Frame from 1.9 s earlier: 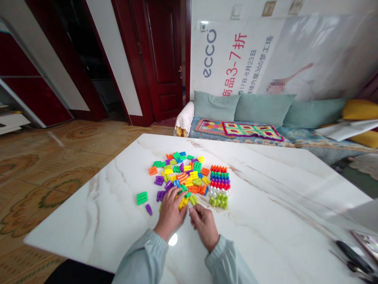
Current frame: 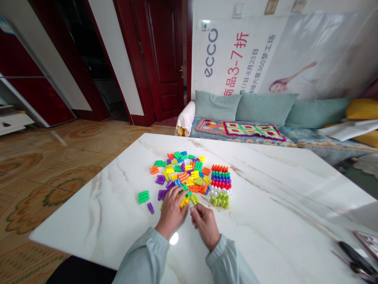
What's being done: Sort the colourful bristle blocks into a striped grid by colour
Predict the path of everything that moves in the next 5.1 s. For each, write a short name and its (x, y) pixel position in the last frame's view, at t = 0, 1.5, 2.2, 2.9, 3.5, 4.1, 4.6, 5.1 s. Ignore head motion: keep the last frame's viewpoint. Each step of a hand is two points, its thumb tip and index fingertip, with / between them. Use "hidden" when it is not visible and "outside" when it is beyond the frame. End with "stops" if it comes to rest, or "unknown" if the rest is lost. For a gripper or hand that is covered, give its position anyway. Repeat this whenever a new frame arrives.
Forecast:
small green block: (189, 195) (188, 196) (191, 204) (189, 198) (182, 198) (183, 199) (183, 199) hidden
yellow two-prong block: (184, 203) (180, 202) (179, 202) (178, 201) (178, 203) (178, 204) (175, 201) (172, 199)
left hand: (185, 203)/(189, 192) (182, 199)/(187, 194) (187, 205)/(189, 201) (181, 198)/(185, 193) (182, 198)/(185, 194) (183, 199)/(186, 199) (182, 197)/(185, 198) (175, 196)/(179, 191)
right hand: (190, 207)/(192, 218) (191, 207)/(193, 217) (190, 208)/(191, 210) (191, 213)/(196, 190) (190, 213)/(194, 192) (188, 214)/(185, 212) (187, 196)/(186, 208) (176, 198)/(175, 205)

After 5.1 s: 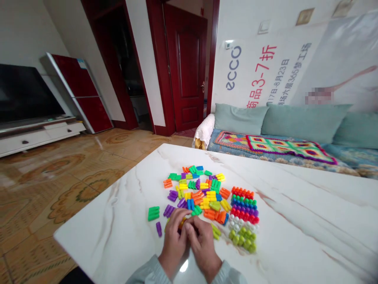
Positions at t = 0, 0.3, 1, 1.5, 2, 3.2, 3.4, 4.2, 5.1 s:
orange two-prong block: hidden hidden (198, 200) (198, 201) (197, 197) (189, 187) (190, 190) (201, 199) (201, 199)
orange three-prong block: hidden hidden hidden hidden hidden (182, 191) (183, 192) (187, 193) (194, 201)
left hand: (187, 221)/(191, 214) (186, 195)/(188, 185) (199, 204)/(205, 198) (197, 203)/(205, 200) (197, 198)/(200, 198) (187, 180)/(186, 178) (187, 180)/(187, 180) (187, 182)/(190, 179) (194, 184)/(192, 180)

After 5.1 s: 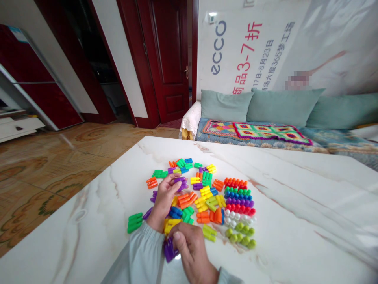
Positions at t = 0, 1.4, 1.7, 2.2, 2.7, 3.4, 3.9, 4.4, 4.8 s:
small purple block: (181, 184) (179, 192) (182, 194) (184, 191) (185, 196) (193, 210) stops
left hand: (182, 181)/(179, 176) (181, 180)/(182, 182) (184, 183)/(186, 184) (184, 184)/(187, 183) (183, 184)/(186, 184) (185, 185)/(188, 185) (197, 198)/(200, 197) (195, 195)/(197, 195) (184, 183)/(185, 183)

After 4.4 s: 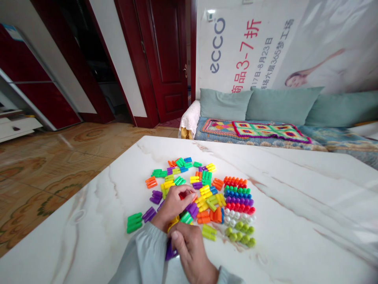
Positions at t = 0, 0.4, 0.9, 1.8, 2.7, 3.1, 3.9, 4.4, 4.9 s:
yellow three-prong block: (201, 203) (201, 203) (201, 203) (202, 204) (189, 204) (189, 205) (179, 226) (177, 224) (177, 223)
yellow three-prong block: (206, 192) (206, 192) (206, 192) (206, 192) (206, 192) (206, 192) (206, 195) (204, 200) (204, 200)
orange three-prong block: (184, 195) (179, 202) (180, 202) hidden hidden hidden hidden hidden hidden
left hand: (195, 194)/(196, 194) (183, 182)/(184, 182) (186, 184)/(188, 184) (202, 212)/(205, 198) (195, 200)/(189, 204) (203, 205)/(190, 209) (209, 208)/(213, 197) (198, 204)/(203, 194) (196, 198)/(204, 187)
right hand: (174, 231)/(173, 249) (174, 231)/(174, 251) (175, 231)/(173, 251) (179, 233)/(172, 253) (193, 211)/(195, 204) (191, 210)/(193, 209) (181, 231)/(180, 230) (180, 229)/(179, 228) (180, 227)/(179, 226)

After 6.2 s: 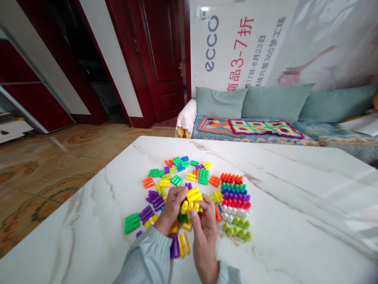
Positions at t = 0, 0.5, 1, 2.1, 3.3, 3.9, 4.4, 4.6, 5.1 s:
yellow three-prong block: (190, 207) (194, 211) (186, 212) (250, 256) (246, 246) stops
yellow three-prong block: (194, 195) (196, 200) (173, 172) (229, 251) (228, 243) stops
yellow two-prong block: (184, 245) (184, 245) (184, 245) (184, 245) (184, 245) (184, 245) (184, 245) (181, 238) (173, 230)
purple three-prong block: (175, 247) (175, 247) (175, 247) (175, 247) (175, 247) hidden hidden hidden (167, 241)
left hand: (188, 188)/(187, 198) (195, 193)/(198, 197) (175, 178)/(172, 171) (218, 254)/(227, 236) (213, 248)/(220, 233) (175, 249)/(184, 242) (183, 250)/(182, 221) (181, 245)/(184, 226) (168, 235)/(174, 217)
right hand: (195, 212)/(195, 208) (200, 212)/(197, 210) (194, 214)/(191, 208) (260, 259)/(255, 252) (257, 255)/(258, 242) outside outside stops

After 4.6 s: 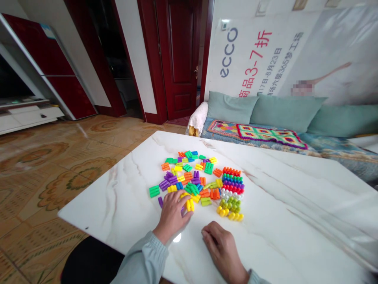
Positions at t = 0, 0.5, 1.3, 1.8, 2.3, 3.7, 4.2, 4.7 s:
yellow two-prong block: (190, 205) (184, 198) (185, 201) (208, 230) (213, 226) (223, 217) stops
purple three-prong block: hidden (180, 206) (179, 211) (178, 214) stops
left hand: (189, 210)/(192, 198) (181, 202)/(186, 190) (184, 200)/(190, 192) (203, 228)/(206, 234) (201, 231)/(210, 236) (214, 236)/(226, 231) (212, 235)/(221, 231) (212, 236)/(219, 232)
right hand: (205, 231)/(203, 239) (205, 230)/(204, 239) (205, 230)/(204, 238) (211, 224)/(205, 220) (211, 228)/(211, 225) (231, 224)/(228, 217) (218, 227)/(213, 227) (214, 235)/(214, 245)

